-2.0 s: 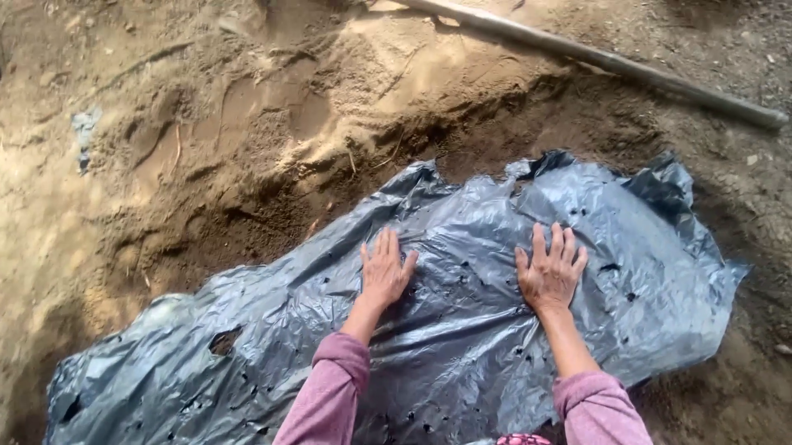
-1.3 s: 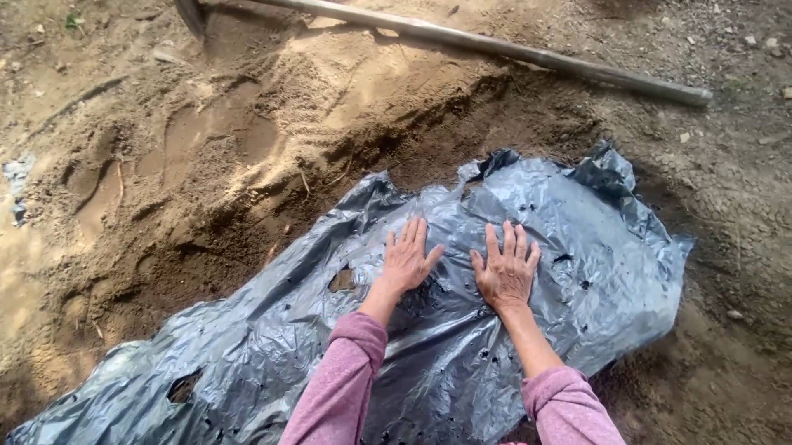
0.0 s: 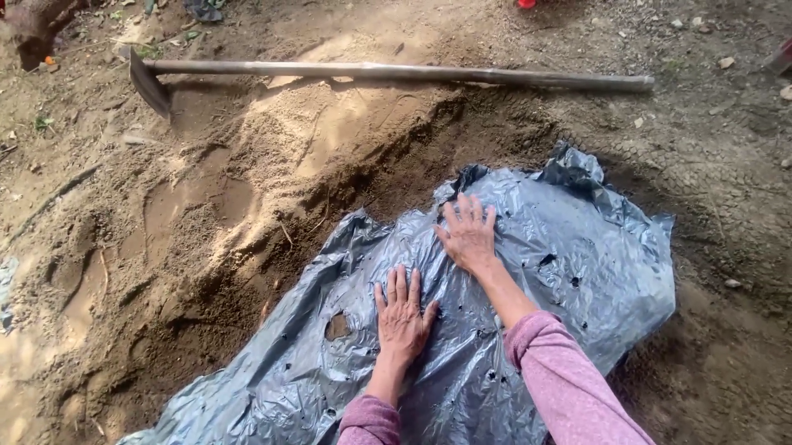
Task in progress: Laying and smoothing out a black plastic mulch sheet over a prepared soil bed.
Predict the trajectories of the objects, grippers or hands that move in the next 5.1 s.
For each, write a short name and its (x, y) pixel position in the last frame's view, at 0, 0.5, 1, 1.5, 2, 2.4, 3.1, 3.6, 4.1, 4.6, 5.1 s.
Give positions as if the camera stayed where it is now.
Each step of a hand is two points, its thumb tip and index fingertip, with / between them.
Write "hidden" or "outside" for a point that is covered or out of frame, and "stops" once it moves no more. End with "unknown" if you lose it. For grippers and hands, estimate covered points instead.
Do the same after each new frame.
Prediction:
black plastic mulch sheet: (359, 383) (365, 384) (373, 382) (371, 381) (346, 389) (344, 402) (348, 407) (353, 409) (346, 421) outside (297, 439)
left hand: (437, 303)/(416, 271) (433, 303)/(414, 270) (431, 304)/(412, 271) (431, 304)/(413, 272) (433, 305)/(411, 272) (428, 302)/(409, 272) (288, 362)/(263, 347) (251, 405)/(232, 393) outside outside outside
right hand: (435, 229)/(446, 211) (473, 193)/(490, 177) (561, 204)/(579, 200) (650, 251)/(654, 245) (500, 265)/(517, 238) (420, 272)/(422, 247) (425, 269)/(428, 242) (429, 264)/(432, 238) (425, 263)/(434, 236) (282, 418)/(274, 381) (291, 404)/(292, 370)

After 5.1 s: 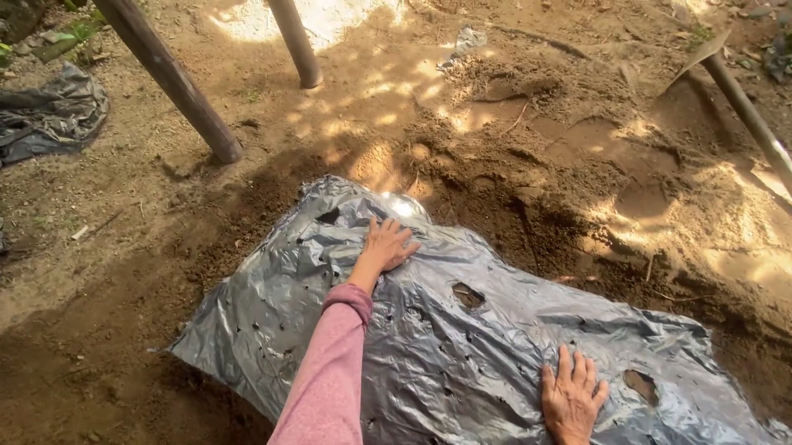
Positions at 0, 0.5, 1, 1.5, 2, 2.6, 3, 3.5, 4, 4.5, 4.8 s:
black plastic mulch sheet: (544, 396) (541, 393) (541, 404) (542, 420) (546, 425) (570, 422) (611, 444) outside (601, 442) outside (609, 442)
left hand: (417, 244)/(406, 235) (391, 230)/(378, 221) (281, 241)/(265, 227) (269, 281)/(251, 269) (243, 318)/(219, 304) (321, 380)/(301, 340) unknown
right hand: (546, 365)/(563, 347) (548, 365)/(564, 345) (547, 365)/(564, 346) (545, 365)/(571, 345) (516, 391)/(540, 369) (456, 423)/(480, 390) (488, 436)/(504, 421) outside outside outside (758, 439)/(775, 429)

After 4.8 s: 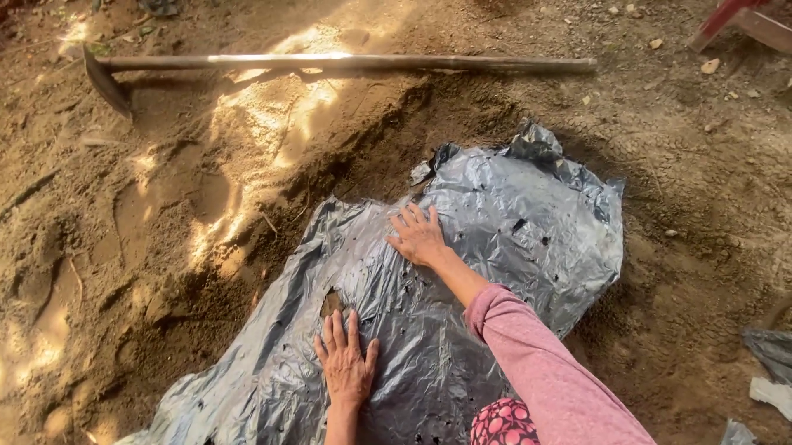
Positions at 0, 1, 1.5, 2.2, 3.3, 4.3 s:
black plastic mulch sheet: (361, 365) (368, 344) (362, 346) (357, 356) (360, 357) (365, 355)
right hand: (386, 237)/(390, 213) (436, 180)/(456, 168) (464, 161)/(480, 149) (533, 197)/(558, 180) (569, 243)/(590, 231) (545, 251)/(573, 235)

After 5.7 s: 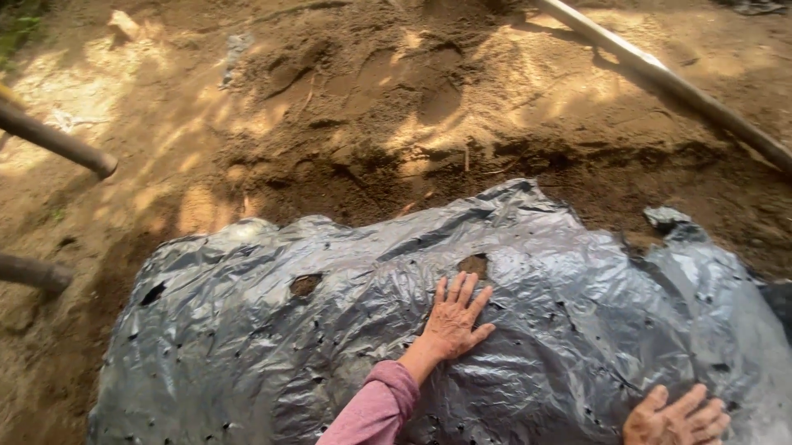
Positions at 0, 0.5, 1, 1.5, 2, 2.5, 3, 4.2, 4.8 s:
black plastic mulch sheet: (443, 344) (448, 333) (447, 331) (448, 335) (449, 334) (444, 340) (440, 348) (434, 344) (427, 346)
left hand: (493, 327)/(491, 289) (530, 328)/(530, 288) (529, 328)/(529, 287) (525, 320)/(523, 280) (506, 320)/(502, 282) (489, 321)/(477, 285) (477, 312)/(464, 276) (302, 282)/(275, 264) (238, 283)/(214, 274)
right hand: (667, 387)/(703, 391) (667, 389)/(705, 392) (606, 360)/(640, 348) stops

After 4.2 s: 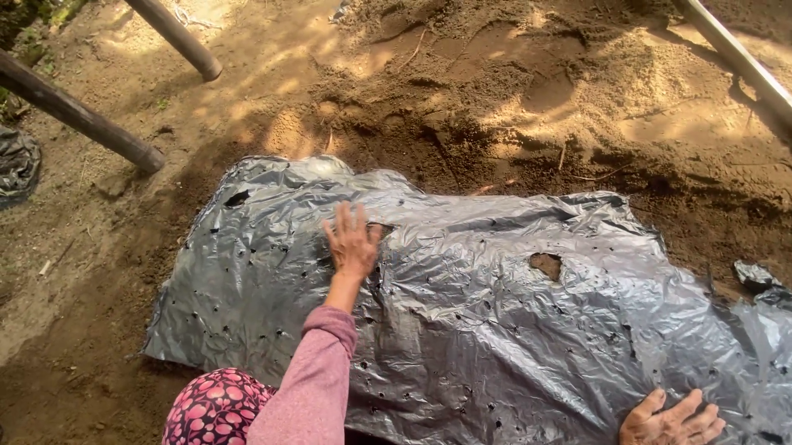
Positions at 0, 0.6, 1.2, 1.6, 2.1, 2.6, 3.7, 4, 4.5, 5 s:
black plastic mulch sheet: (489, 321) (477, 321) (448, 316) (441, 300) (432, 299) (429, 297) (432, 302) (434, 305) (444, 304) (459, 307)
left hand: (377, 226)/(357, 201) (321, 208)/(299, 193) (284, 277)/(272, 249) (243, 246)/(227, 224) (208, 252)/(190, 237) (197, 294)/(179, 281) (210, 281)/(185, 264) (225, 236)/(205, 215) (265, 222)/(247, 200) (307, 235)/(298, 211)

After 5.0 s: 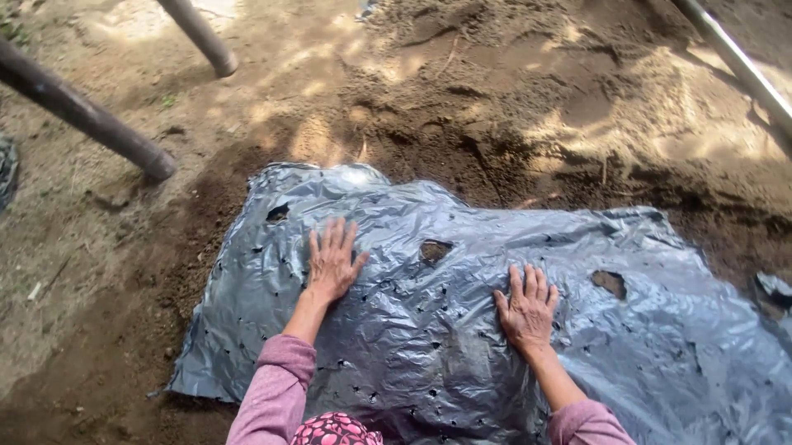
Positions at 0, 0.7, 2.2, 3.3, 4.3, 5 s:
black plastic mulch sheet: (542, 331) (548, 340) (578, 350) (583, 341) (595, 346) (594, 339)
left hand: (367, 255)/(353, 228) (394, 322)/(384, 281) (539, 330)/(548, 290) (534, 337)/(545, 301) (522, 333)/(535, 297) (519, 333)/(521, 296)
right hand: (495, 292)/(514, 267) (439, 302)/(454, 272) (668, 382)/(706, 367) (718, 297)/(731, 290) outside outside

